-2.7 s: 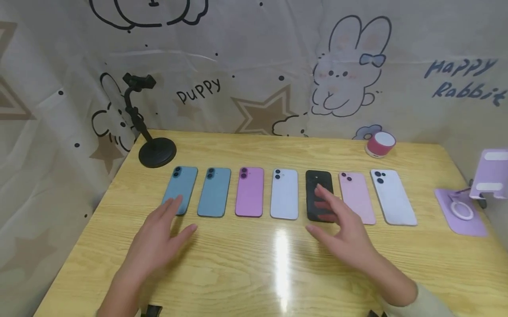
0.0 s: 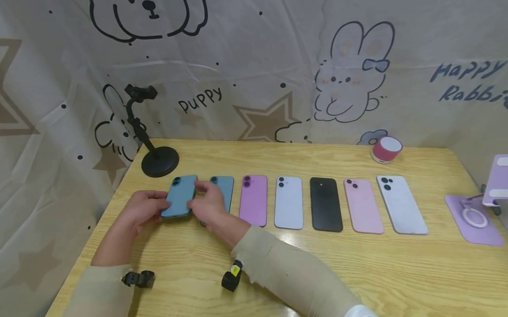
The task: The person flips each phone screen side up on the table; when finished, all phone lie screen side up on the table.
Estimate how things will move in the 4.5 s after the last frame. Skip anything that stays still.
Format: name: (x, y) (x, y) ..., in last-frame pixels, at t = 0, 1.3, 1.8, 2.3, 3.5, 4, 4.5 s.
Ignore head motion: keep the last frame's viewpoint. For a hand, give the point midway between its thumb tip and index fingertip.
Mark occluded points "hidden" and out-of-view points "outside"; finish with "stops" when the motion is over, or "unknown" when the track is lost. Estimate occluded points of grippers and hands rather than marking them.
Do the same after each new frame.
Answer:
teal phone: (179, 196) (178, 189) (173, 191) (178, 190) (178, 196) (179, 184) (179, 184)
left hand: (173, 196) (178, 185) (172, 185) (169, 184) (170, 190) (174, 190) (205, 199)
right hand: (192, 192) (178, 184) (181, 186) (187, 192) (184, 194) (205, 186) (225, 191)

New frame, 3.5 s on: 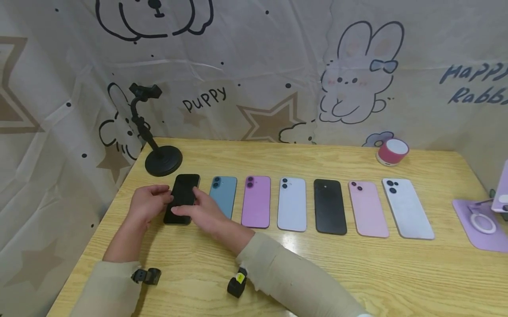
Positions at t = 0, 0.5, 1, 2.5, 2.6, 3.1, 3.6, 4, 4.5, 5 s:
teal phone: (182, 198) (183, 187) stops
left hand: (173, 189) (177, 189) (208, 200) (208, 195) (209, 193) (210, 186) (216, 186) (211, 189) (209, 190) (210, 194)
right hand: (187, 193) (208, 186) (228, 192) (233, 195) (233, 194) (223, 190) (220, 183) (225, 185) (231, 191) (226, 197)

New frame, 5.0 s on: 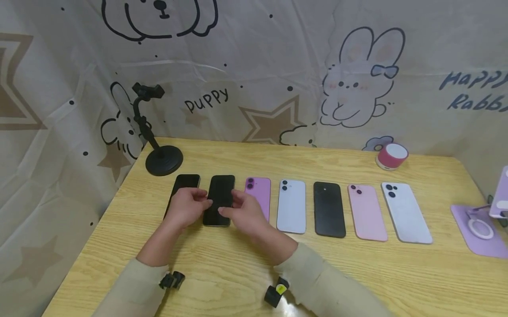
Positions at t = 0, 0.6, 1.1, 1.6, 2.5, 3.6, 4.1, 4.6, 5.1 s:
left hand: (210, 195) (208, 193) (213, 193) (241, 198) (247, 202) (244, 203) (247, 197) (253, 194) (254, 192)
right hand: (226, 197) (223, 198) (232, 198) (256, 197) (267, 200) (271, 201) (266, 195) (258, 190) (260, 187)

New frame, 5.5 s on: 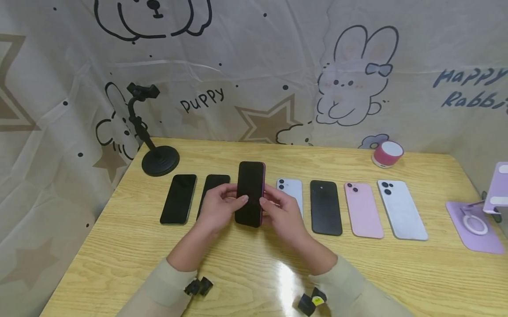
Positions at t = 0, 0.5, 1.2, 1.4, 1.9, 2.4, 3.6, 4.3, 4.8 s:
left hand: (246, 191) (240, 194) (241, 195) (241, 195) (256, 195) (280, 205) (274, 203) (279, 204) (289, 202)
right hand: (258, 190) (263, 194) (260, 197) (259, 198) (273, 199) (300, 202) (305, 199) (297, 197) (290, 188)

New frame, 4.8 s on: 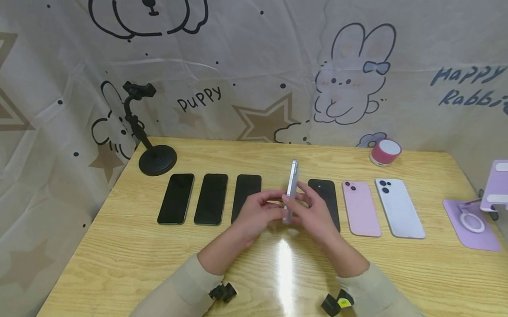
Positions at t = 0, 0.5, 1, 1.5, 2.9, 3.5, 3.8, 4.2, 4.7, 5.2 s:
black phone: (325, 196) (325, 196) (325, 196) (325, 196) (325, 196) (325, 196) (325, 196) (325, 196) (336, 208) (338, 200)
left hand: (286, 201) (282, 195) (276, 193) (275, 198) (278, 200) (308, 209) (314, 215) (318, 216) (316, 211) (315, 205)
right hand: (288, 187) (293, 188) (297, 192) (298, 199) (303, 208) (336, 211) (340, 211) (341, 211) (341, 212) (339, 208)

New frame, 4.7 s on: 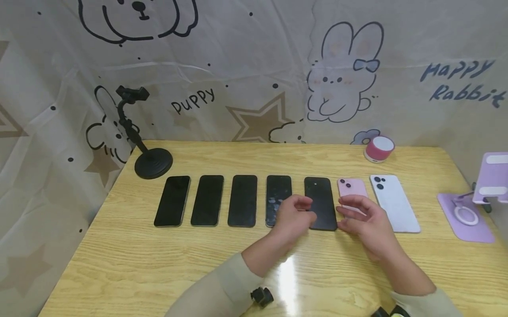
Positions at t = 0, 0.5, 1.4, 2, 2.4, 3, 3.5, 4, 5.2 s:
left hand: (312, 209) (310, 203) (311, 198) (320, 195) (312, 191) (307, 194) (303, 193) (307, 194) (330, 193)
right hand: (337, 209) (334, 206) (328, 199) (321, 194) (330, 190) (332, 199) (332, 201) (329, 201) (359, 198)

